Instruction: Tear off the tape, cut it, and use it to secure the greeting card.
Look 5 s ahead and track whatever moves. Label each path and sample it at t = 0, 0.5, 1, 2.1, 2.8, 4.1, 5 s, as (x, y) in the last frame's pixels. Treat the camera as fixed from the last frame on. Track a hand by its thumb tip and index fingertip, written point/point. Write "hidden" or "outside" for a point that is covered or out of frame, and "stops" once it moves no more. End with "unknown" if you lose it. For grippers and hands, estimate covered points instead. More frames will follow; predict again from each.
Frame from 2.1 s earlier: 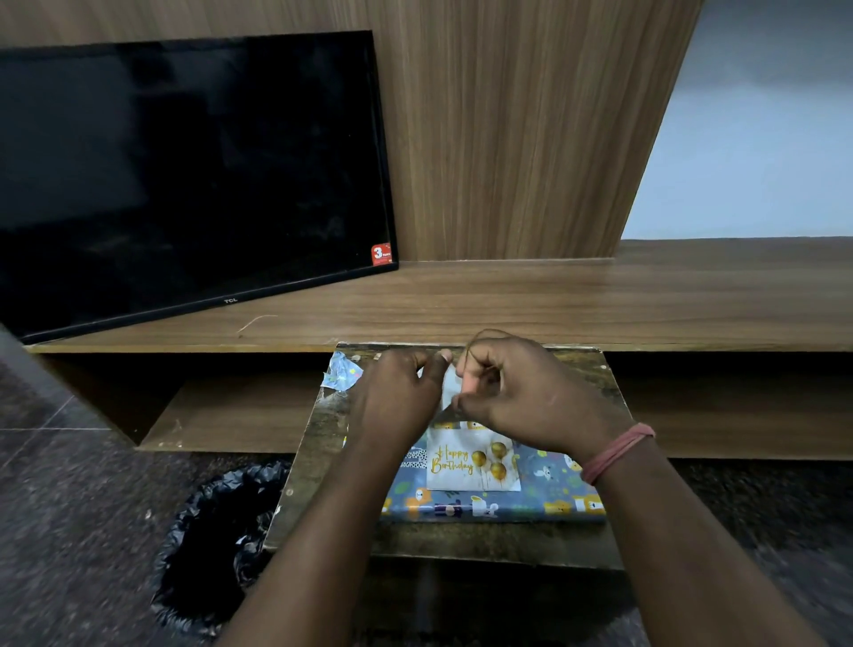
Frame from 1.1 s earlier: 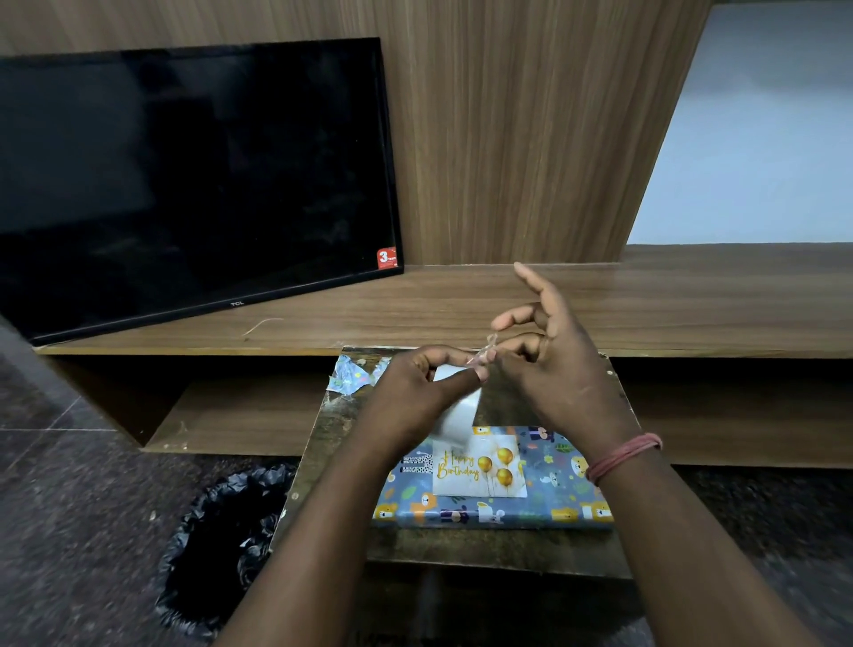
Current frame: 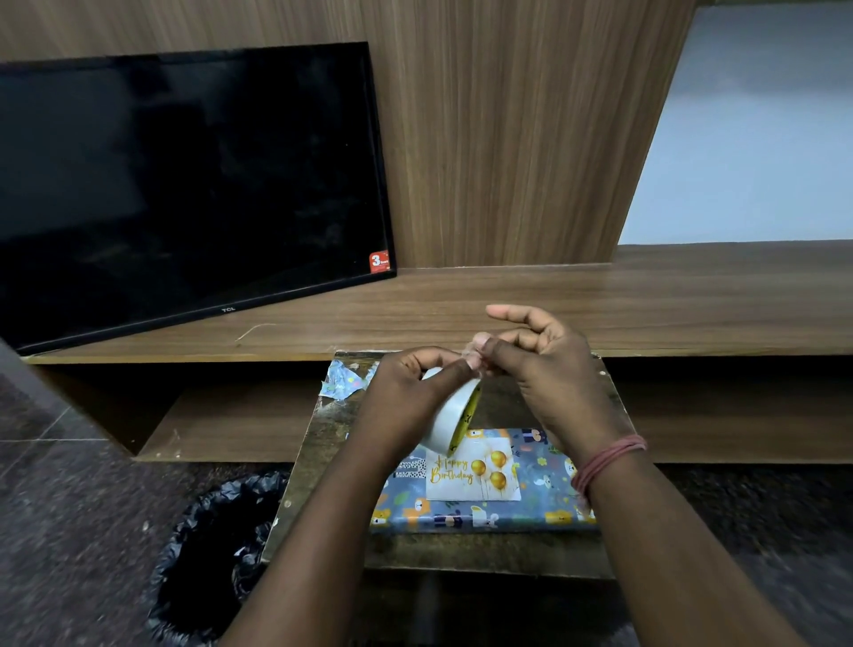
roll of clear tape with yellow core: (452, 414) (452, 423) (449, 426) (444, 413) (452, 397) (453, 421) (471, 431)
left hand: (482, 355)/(476, 373) (474, 363)/(475, 382) (471, 370)/(473, 387) (461, 352)/(464, 373) (494, 394)/(463, 358) (488, 427)/(490, 385) (491, 397)/(501, 380)
right hand: (479, 340)/(488, 312) (493, 351)/(481, 307) (491, 349)/(486, 312) (465, 364)/(467, 361) (470, 356)/(477, 360) (486, 350)/(489, 355) (594, 435)/(610, 435)

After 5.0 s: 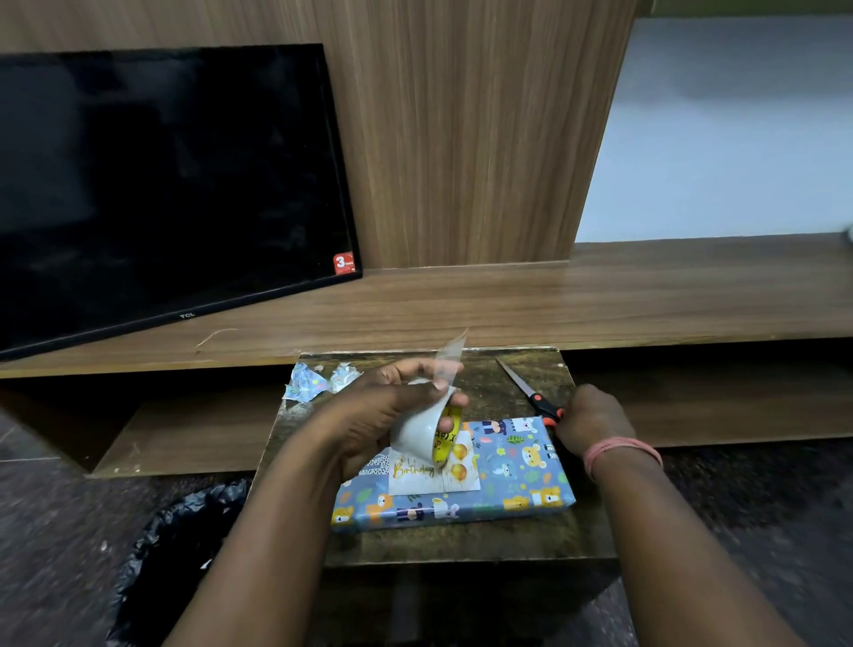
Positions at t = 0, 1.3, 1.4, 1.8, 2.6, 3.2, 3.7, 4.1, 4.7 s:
roll of clear tape with yellow core: (429, 424) (373, 335) (376, 340) (382, 357) (397, 366) (404, 367) (398, 372) (422, 377) (420, 385)
black and red scissors: (538, 399) (461, 374) (458, 373) (459, 373) (459, 367) (466, 369) (526, 347) (527, 390) (569, 398)
left hand: (447, 390)/(458, 374) (398, 323)/(421, 308) (398, 329)/(424, 317) (402, 344)/(427, 333) (415, 350)/(447, 340) (421, 351)/(454, 342) (409, 363)/(446, 328) (437, 373)/(451, 313) (449, 401)/(441, 325)
right hand: (551, 424)/(565, 423) (450, 431)/(466, 410) (449, 433)/(459, 409) (455, 430)/(457, 406) (454, 418)/(457, 400) (464, 415)/(465, 401) (501, 380)/(522, 392) (553, 403)/(560, 407) (430, 378)/(428, 355)

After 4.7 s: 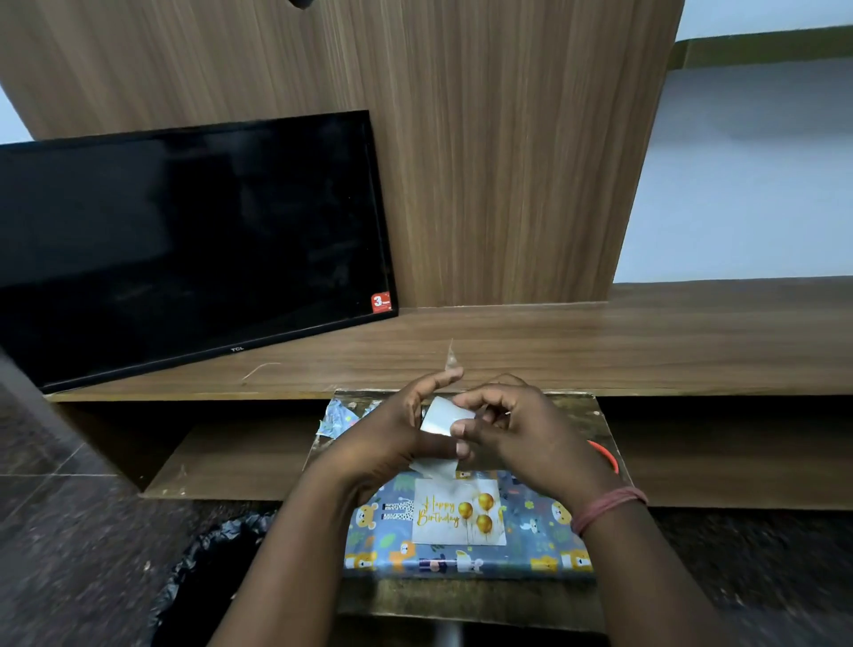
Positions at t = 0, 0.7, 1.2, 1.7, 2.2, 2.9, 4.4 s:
roll of clear tape with yellow core: (444, 434) (444, 417) (463, 422) (461, 411) (535, 399) (540, 416) (540, 416)
cut piece of clear tape: (452, 359) (441, 349) (470, 349) (439, 341) (441, 366) (441, 424) (437, 546)
left hand: (473, 451)/(468, 372) (464, 442)/(452, 359) (476, 448)/(476, 355) (482, 432)/(453, 346) (461, 433)/(456, 377) (432, 435)/(441, 445) (436, 561)/(456, 575)
right hand: (455, 425)/(454, 402) (467, 411)/(470, 429) (476, 412)/(497, 431) (480, 422)/(479, 422) (545, 422)/(539, 421) (442, 421)/(439, 409) (457, 515)/(436, 519)

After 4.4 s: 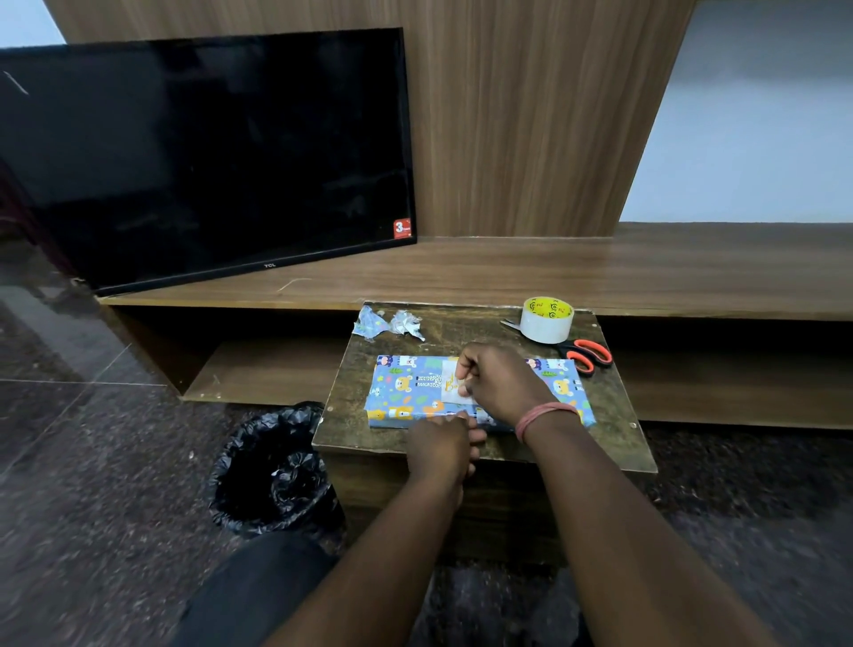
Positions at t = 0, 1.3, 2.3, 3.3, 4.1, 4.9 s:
roll of clear tape with yellow core: (546, 320) (546, 320) (546, 320) (546, 320) (533, 306) (461, 314)
left hand: (460, 417)/(476, 425) (457, 413)/(466, 438) (466, 418)/(465, 447) (466, 375)/(461, 395) (461, 349)/(463, 360) (459, 314)/(473, 316)
right hand: (479, 383)/(463, 382) (460, 395)/(469, 383) (444, 399)/(467, 382) (493, 364)/(492, 364) (547, 327)/(538, 305) (471, 308)/(476, 295)

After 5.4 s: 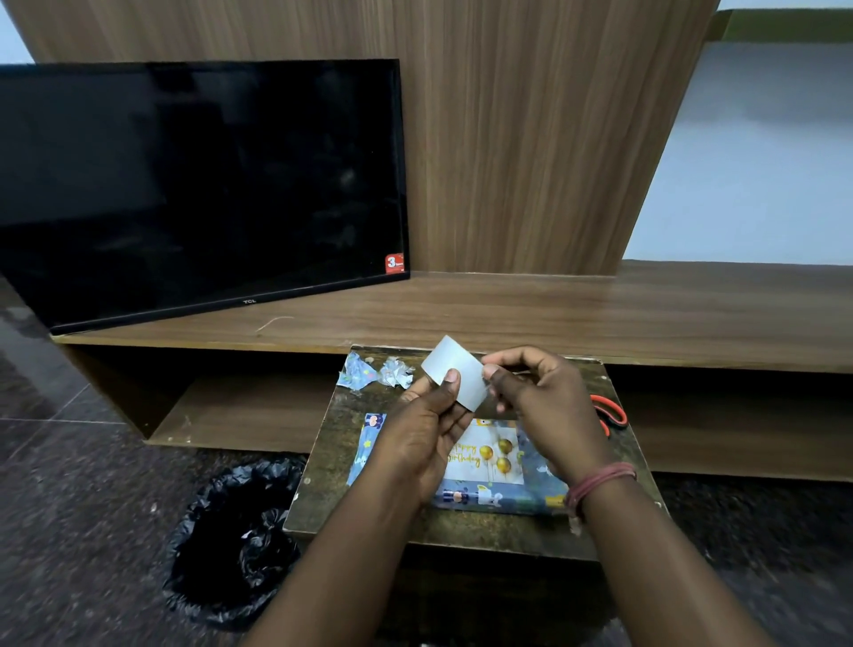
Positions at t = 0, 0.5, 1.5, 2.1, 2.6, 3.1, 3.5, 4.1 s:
roll of clear tape with yellow core: (456, 374) (459, 376) (453, 399) (476, 392) (467, 393) (472, 395) (473, 404) (475, 425)
left hand: (460, 376)/(466, 370) (464, 375)/(466, 375) (456, 372)/(436, 413) (488, 401)/(485, 374) (481, 394)/(460, 405) (490, 409)/(480, 376) (486, 415)/(477, 368) (491, 410)/(502, 391)
right hand: (491, 370)/(486, 367) (488, 375)/(485, 367) (484, 386)/(477, 395) (502, 365)/(506, 344) (493, 379)/(496, 357) (511, 353)/(518, 339) (505, 356)/(511, 336) (517, 352)/(533, 330)

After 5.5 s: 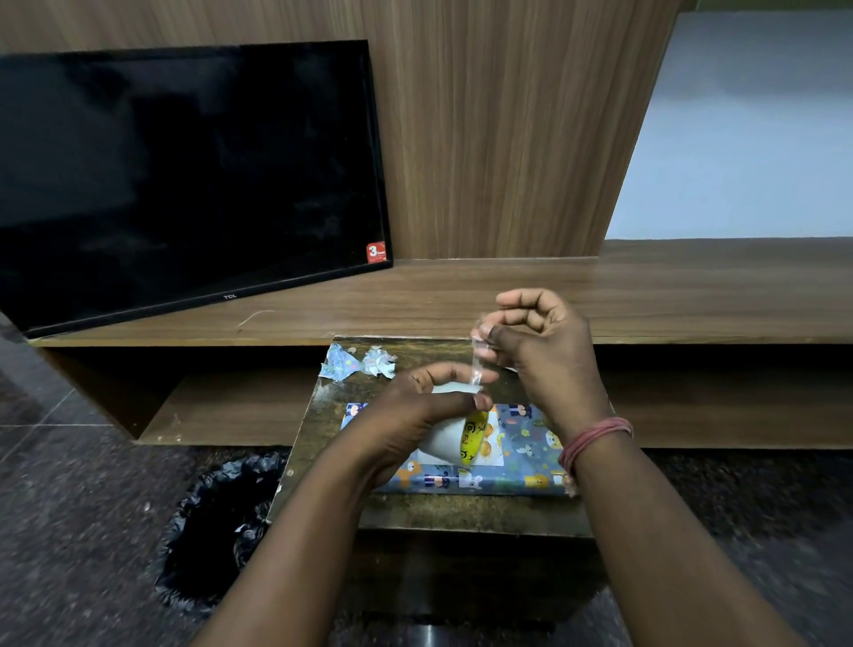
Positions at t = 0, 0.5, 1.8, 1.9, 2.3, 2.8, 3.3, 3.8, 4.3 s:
roll of clear tape with yellow core: (454, 426) (454, 432) (443, 422) (428, 409) (386, 371) (402, 373) (411, 383) (441, 403) (461, 423)
black and red scissors: (556, 388) (556, 388) (532, 326) (520, 338) (529, 349) (542, 360) (531, 362) (597, 355) (604, 374)
cut piece of clear tape: hidden hidden hidden hidden hidden hidden hidden (453, 329) (473, 351)
left hand: (491, 404)/(493, 383) (481, 406)/(495, 382) (475, 400)/(485, 345) (458, 386)/(470, 337) (425, 355)/(446, 320) (438, 349)/(464, 312) (439, 364)/(470, 319) (459, 377)/(472, 316) (471, 392)/(489, 337)
right hand: (487, 329)/(502, 306) (534, 318)/(529, 310) (521, 375)/(529, 372) (515, 395)/(521, 391) (520, 408)/(504, 414) (516, 424)/(500, 418) (512, 430)/(511, 416) (565, 385)/(592, 398) (579, 406)/(598, 411)

